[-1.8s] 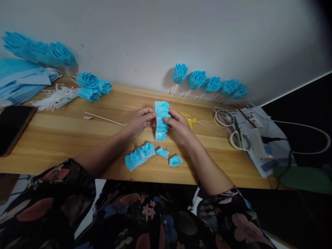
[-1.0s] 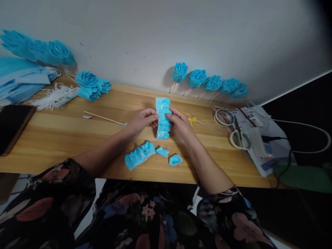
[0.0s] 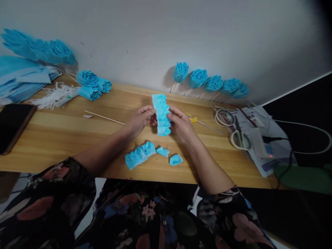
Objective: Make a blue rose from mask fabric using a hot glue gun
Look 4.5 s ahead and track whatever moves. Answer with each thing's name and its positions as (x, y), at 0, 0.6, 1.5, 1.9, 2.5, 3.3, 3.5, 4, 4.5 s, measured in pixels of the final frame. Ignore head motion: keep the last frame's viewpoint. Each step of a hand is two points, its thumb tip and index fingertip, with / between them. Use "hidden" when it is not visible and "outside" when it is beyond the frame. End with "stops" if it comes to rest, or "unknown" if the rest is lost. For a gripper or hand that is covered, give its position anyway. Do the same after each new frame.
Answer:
long strip of blue fabric petals: (162, 115) (163, 115) (164, 115) (164, 115) (163, 115) (163, 113) (162, 112) (164, 112) (160, 108)
left hand: (158, 109)/(154, 115) (162, 116)/(156, 119) (161, 112)/(158, 117) (162, 116)/(157, 118) (162, 114)/(157, 117) (160, 118)/(160, 114) (161, 117)/(159, 112) (162, 119)/(160, 114) (159, 112)/(157, 108)

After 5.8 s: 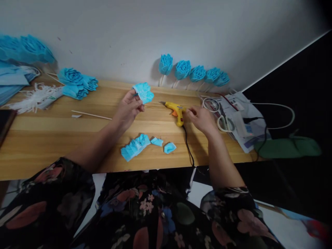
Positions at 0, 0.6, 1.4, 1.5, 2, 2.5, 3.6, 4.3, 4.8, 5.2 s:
long strip of blue fabric petals: (144, 93) (140, 88) (141, 83) (140, 85) (140, 89) (142, 90) (141, 89) (140, 90) (142, 91) (147, 94)
yellow hot glue gun: (176, 111) (175, 109) (181, 78) (176, 85) (167, 94) (166, 97) (170, 98) (174, 98) (176, 101) (174, 109)
left hand: (145, 102)/(143, 92) (142, 98)/(138, 86) (143, 93)/(139, 84) (142, 95)/(138, 87) (142, 98)/(137, 90) (143, 98)/(139, 90) (142, 98)/(139, 89) (140, 98)/(139, 88) (142, 99)/(141, 89) (145, 103)/(145, 94)
right hand: (186, 110)/(184, 114) (179, 116)/(179, 115) (172, 99)/(172, 97) (168, 103)/(169, 101) (169, 105)/(165, 111) (166, 107)/(165, 116) (167, 106)/(168, 115) (170, 105)/(169, 114) (173, 103)/(175, 111) (179, 104)/(183, 114)

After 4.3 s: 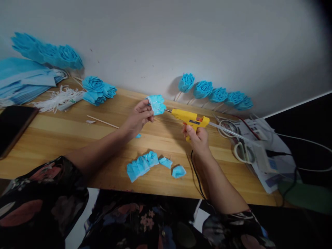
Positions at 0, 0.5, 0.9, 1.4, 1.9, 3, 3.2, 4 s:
long strip of blue fabric petals: (157, 104) (159, 106) (163, 111) (170, 121) (173, 127) (166, 115) (167, 115) (156, 116)
yellow hot glue gun: (192, 120) (192, 121) (187, 126) stops
left hand: (155, 113)/(155, 102) (157, 115)/(158, 104) (160, 120)/(161, 109) (165, 129)/(167, 120) (168, 135)/(170, 126) (165, 122)/(164, 114) (164, 123)/(164, 115) (149, 117)/(151, 117)
right hand: (186, 125)/(182, 133) (188, 121)/(188, 130) (194, 122)/(196, 133) (181, 129)/(180, 114) (172, 134)/(178, 109) (172, 151)/(173, 153) (171, 156)/(171, 159) (184, 162)/(184, 164)

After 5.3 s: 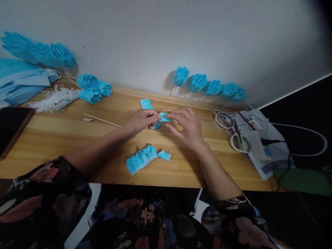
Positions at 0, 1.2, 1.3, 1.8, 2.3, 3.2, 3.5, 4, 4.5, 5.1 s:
long strip of blue fabric petals: (148, 108) (148, 108) (148, 108) (148, 108) (148, 108) (148, 108) (148, 108) (148, 108) (148, 108) (152, 114)
small folded blue fabric petal: (164, 117) (163, 108) (164, 115) (169, 126) (167, 124) (167, 121) (167, 121) (168, 120) (168, 124) (174, 114)
left hand: (163, 117)/(155, 124) (164, 115)/(159, 121) (164, 118)/(159, 123) (166, 126)/(160, 130) (166, 129)/(160, 130) (162, 125)/(157, 128) (162, 125)/(157, 128) (164, 124)/(158, 129) (161, 124)/(159, 127) (143, 106)/(145, 111)
right hand: (167, 122)/(165, 118) (168, 118)/(168, 123) (170, 117)/(169, 121) (169, 120)/(166, 116) (171, 116)/(167, 113) (175, 115)/(170, 111) (173, 117)/(170, 114) (172, 117)/(171, 113) (171, 119)/(172, 122) (176, 111)/(178, 114)

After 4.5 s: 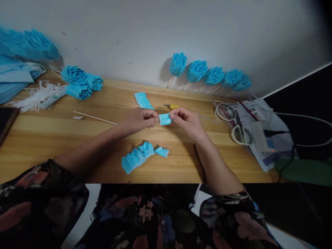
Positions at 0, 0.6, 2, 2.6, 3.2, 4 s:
long strip of blue fabric petals: (145, 104) (146, 109) (145, 104) (146, 94) (155, 101) (157, 103)
small folded blue fabric petal: (165, 119) (172, 108) (153, 93) (162, 111) (162, 115) (161, 115)
left hand: (158, 119)/(155, 122) (138, 101)/(140, 106) (153, 105)/(149, 110) (151, 98)/(149, 106) (158, 105)/(157, 114) (159, 108)/(157, 116)
right hand: (167, 114)/(170, 117) (173, 104)/(176, 107) (155, 93)/(156, 90) (164, 105)/(166, 105) (164, 110)/(166, 102) (163, 109)/(166, 102)

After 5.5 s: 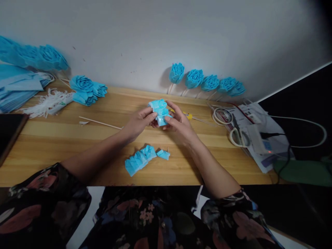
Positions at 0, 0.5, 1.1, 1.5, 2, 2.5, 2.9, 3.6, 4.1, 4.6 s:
long strip of blue fabric petals: (160, 109) (163, 113) (160, 111) (160, 112) (162, 116) stops
small folded blue fabric petal: (162, 121) (165, 125) (162, 123) (162, 124) (163, 129) stops
left hand: (160, 113)/(162, 116) (162, 117)/(164, 116) (159, 118)/(161, 109) (159, 119)/(162, 109) (161, 125)/(166, 111) (162, 126)/(165, 114) (160, 122)/(162, 110) (161, 122)/(164, 110) (160, 117)/(162, 113) (160, 117)/(164, 113)
right hand: (163, 117)/(164, 101) (160, 120)/(164, 102) (162, 119)/(162, 102) (164, 118)/(163, 104) (162, 124)/(160, 110) (160, 123)/(159, 114) (165, 116)/(161, 109) (164, 118)/(161, 110) (161, 121)/(161, 111) (161, 121)/(161, 112)

